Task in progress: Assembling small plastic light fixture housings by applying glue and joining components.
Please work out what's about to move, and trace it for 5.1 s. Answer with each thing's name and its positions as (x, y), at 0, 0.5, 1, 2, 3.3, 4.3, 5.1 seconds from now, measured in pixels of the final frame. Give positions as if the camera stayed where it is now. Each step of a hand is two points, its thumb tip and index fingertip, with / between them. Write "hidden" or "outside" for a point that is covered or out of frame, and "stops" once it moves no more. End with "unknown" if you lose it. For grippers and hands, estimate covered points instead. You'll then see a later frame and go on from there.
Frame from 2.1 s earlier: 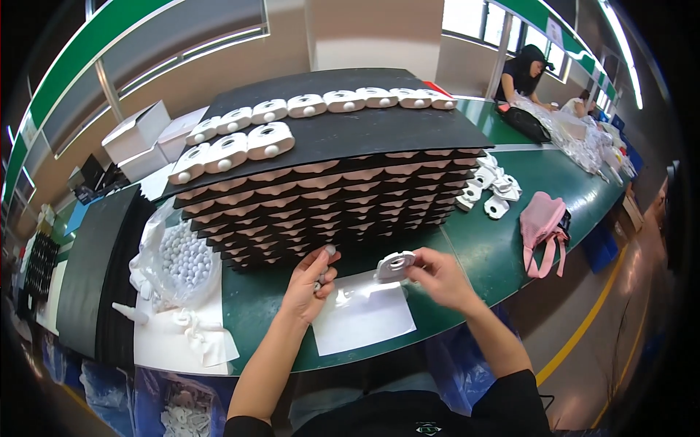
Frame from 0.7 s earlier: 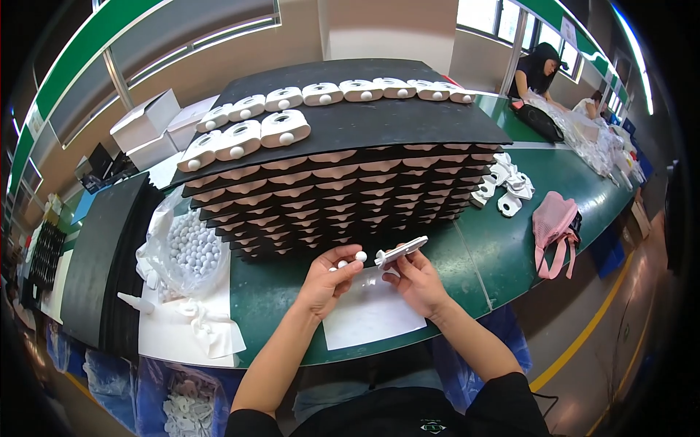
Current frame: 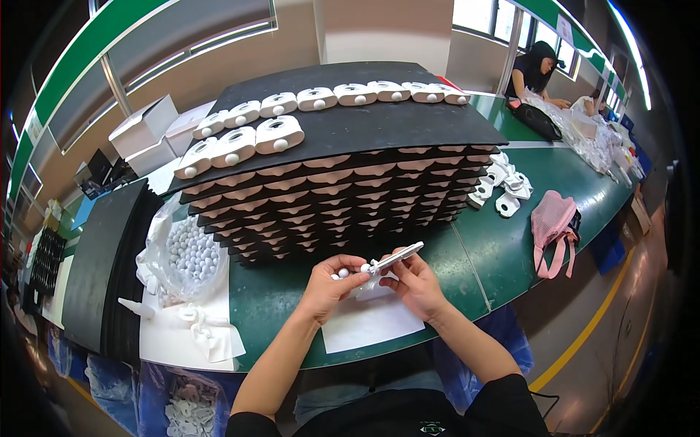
white plastic housing: (396, 258) (394, 267) (356, 203) (327, 127) stops
white plastic housing: hidden hidden hidden hidden (374, 275) (367, 281) (397, 254)
small white ball cap: (365, 268) (369, 278) (356, 232) (329, 139) stops
small white ball cap: hidden hidden hidden hidden (340, 244) (342, 246) (366, 266)
left hand: (368, 276)/(364, 263) (369, 283)/(364, 282) (341, 258)/(346, 278) (325, 243)/(338, 251) (335, 248)/(341, 246) (336, 251)/(343, 242) (366, 274)/(365, 262)
right hand: (399, 262)/(392, 255) (396, 265)/(393, 264) (379, 209)/(375, 188) (504, 170)/(503, 163) (391, 282)/(386, 277) (379, 283)/(376, 276) (399, 260)/(391, 252)

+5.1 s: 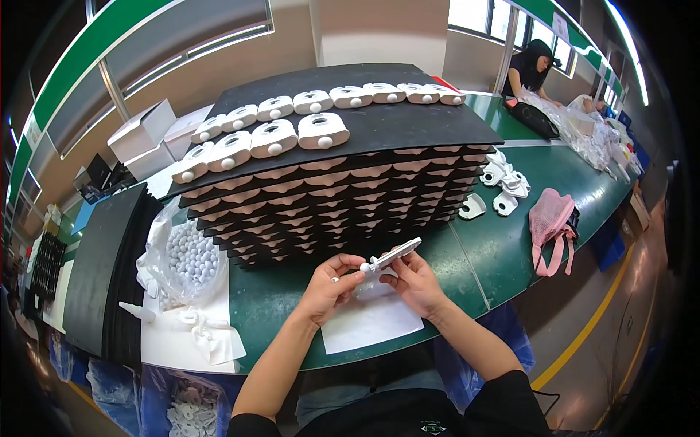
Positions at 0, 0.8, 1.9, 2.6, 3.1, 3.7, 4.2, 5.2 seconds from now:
white plastic housing: (395, 255) (389, 122) (369, 125) stops
white plastic housing: (471, 206) hidden (473, 229) (368, 277) (365, 279) (391, 262) (398, 256) (390, 264)
small white ball cap: (364, 267) (389, 159) (376, 136) stops
small white ball cap: hidden hidden hidden (331, 248) (332, 246) (346, 251) (364, 267) (372, 283)
left hand: (365, 275)/(363, 263) (318, 245)/(331, 255) (316, 243)/(328, 253) (327, 248)/(331, 242) (328, 249)/(331, 246) (344, 255)/(350, 247) (368, 278)/(366, 259) (377, 292)/(374, 264)
right hand: (397, 260)/(389, 252) (408, 132)/(410, 104) (482, 240)/(482, 231) (383, 282)/(379, 274) (378, 281)/(376, 275) (391, 267)/(388, 261) (400, 263)/(394, 255) (393, 270)/(388, 263)

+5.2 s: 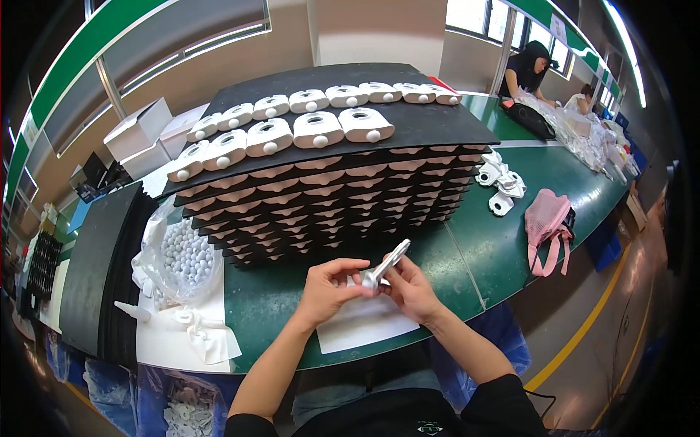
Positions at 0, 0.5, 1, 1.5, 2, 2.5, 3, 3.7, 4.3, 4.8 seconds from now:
white plastic housing: (386, 264) (427, 132) (408, 119) stops
white plastic housing: hidden hidden hidden (466, 198) (479, 241) (361, 277) (361, 280) (395, 251) (392, 257) (380, 258)
small white ball cap: (367, 283) (395, 204) (417, 130) stops
small white ball cap: hidden hidden hidden hidden (332, 257) (333, 248) (333, 246) (349, 256) (362, 266) (374, 278)
left hand: (373, 292)/(370, 264) (344, 262)/(347, 251) (331, 274)/(333, 244) (320, 245)/(333, 251) (321, 244)/(339, 254) (330, 251)/(331, 246) (327, 250)/(332, 247) (347, 259)/(351, 251) (363, 273)/(365, 260) (379, 288)/(374, 269)
right hand: (389, 270)/(384, 263) (448, 147)/(451, 118) (466, 88)/(460, 86) (460, 209)/(470, 193) (489, 249)/(489, 247) (377, 282)/(373, 275) (375, 282)/(373, 276) (398, 257)/(390, 250) (396, 260)/(388, 252) (389, 265)/(377, 264)

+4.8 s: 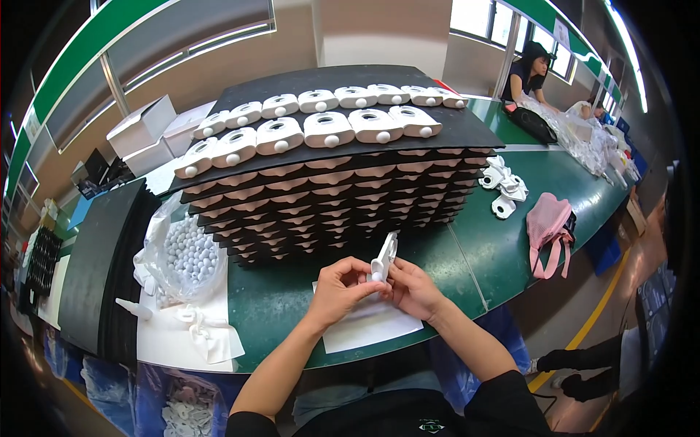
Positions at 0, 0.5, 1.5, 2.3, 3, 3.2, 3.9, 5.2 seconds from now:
white plastic housing: (384, 258) (380, 263) (260, 314) (453, 118) (448, 122) stops
white plastic housing: hidden hidden hidden (508, 207) (488, 222) (467, 250) (370, 279) (391, 261)
white wiping cloth: (203, 333) (203, 333) (247, 332) (187, 329) (194, 329) stops
small white ball cap: (377, 277) (369, 286) (261, 333) (469, 132) stops
small white ball cap: hidden hidden hidden hidden hidden hidden (333, 255) (354, 272)
left hand: (382, 287)/(377, 269) (323, 289)/(312, 275) (244, 323)/(247, 325) (204, 294)/(217, 309) (320, 258)/(326, 251) (314, 252)/(324, 258) (330, 258)/(332, 249) (356, 281)/(352, 263)
right hand: (392, 265)/(380, 264) (388, 268)/(377, 264) (275, 321)/(263, 324) (468, 105)/(463, 108) (494, 240)/(487, 229) (481, 264)/(469, 250) (389, 282)/(385, 274) (396, 264)/(389, 259)

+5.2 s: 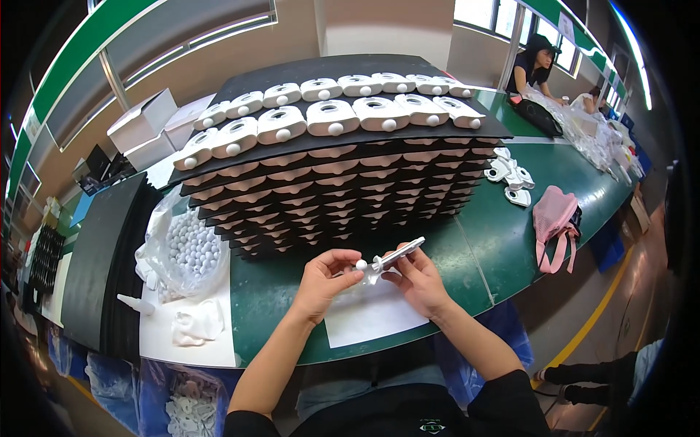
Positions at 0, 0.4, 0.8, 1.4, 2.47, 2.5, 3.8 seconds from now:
white plastic housing: (332, 117) (332, 117) (332, 117) (332, 117) (332, 117) (332, 117) (329, 131)
white plastic housing: (458, 113) (458, 113) (458, 113) (458, 113) (458, 113) (458, 113) (437, 105)
white plastic housing: (398, 253) (396, 256) (377, 264) (459, 206) (482, 113) (482, 113) hidden
white plastic housing: (234, 138) (234, 138) (234, 138) (234, 138) (234, 138) (234, 138) (249, 134)
small white ball cap: (361, 264) (367, 269) (364, 290) hidden hidden hidden hidden
left hand: (362, 274)/(359, 255) (368, 283)/(366, 265) (371, 301)/(360, 287) (364, 289)/(359, 258) (268, 216)/(259, 196) (247, 192)/(235, 165) (272, 155)/(261, 106)
right hand: (403, 257)/(396, 251) (401, 258)/(393, 252) (392, 268)/(381, 260) (484, 212)/(486, 190) (476, 94)/(476, 58) (470, 100)/(469, 60) (428, 127)/(419, 84)

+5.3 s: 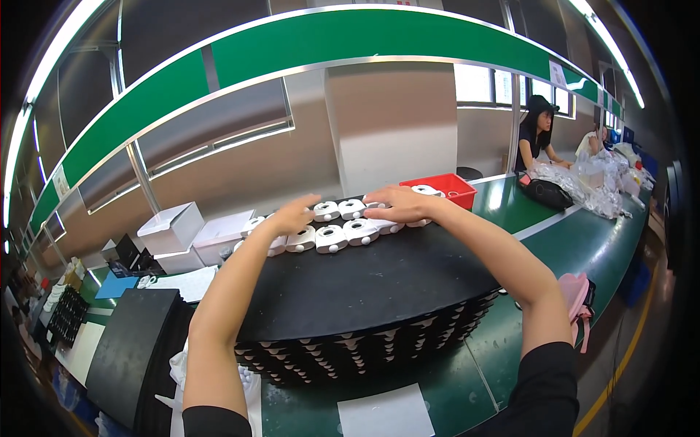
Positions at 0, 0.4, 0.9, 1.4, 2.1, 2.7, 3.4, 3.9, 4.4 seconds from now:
pile of white plastic housings: (531, 249) (531, 249) (531, 249) (531, 249) (531, 249) (523, 266) (508, 286) (504, 292) (505, 311)
left hand: (314, 213)/(318, 200) (251, 228)/(248, 228) (253, 222)/(252, 222) (323, 246)/(331, 234) (353, 247)/(356, 230) (205, 311)/(192, 282) (222, 404)/(198, 390) (225, 410)/(208, 395) (234, 412)/(216, 398)
right hand: (369, 218)/(371, 202) (363, 204)/(365, 192) (419, 196)/(421, 194) (422, 223)/(426, 215) (539, 279)/(529, 255) (485, 279)/(481, 265) (477, 300)/(469, 293) (470, 314)/(475, 303) (507, 352)/(509, 347)

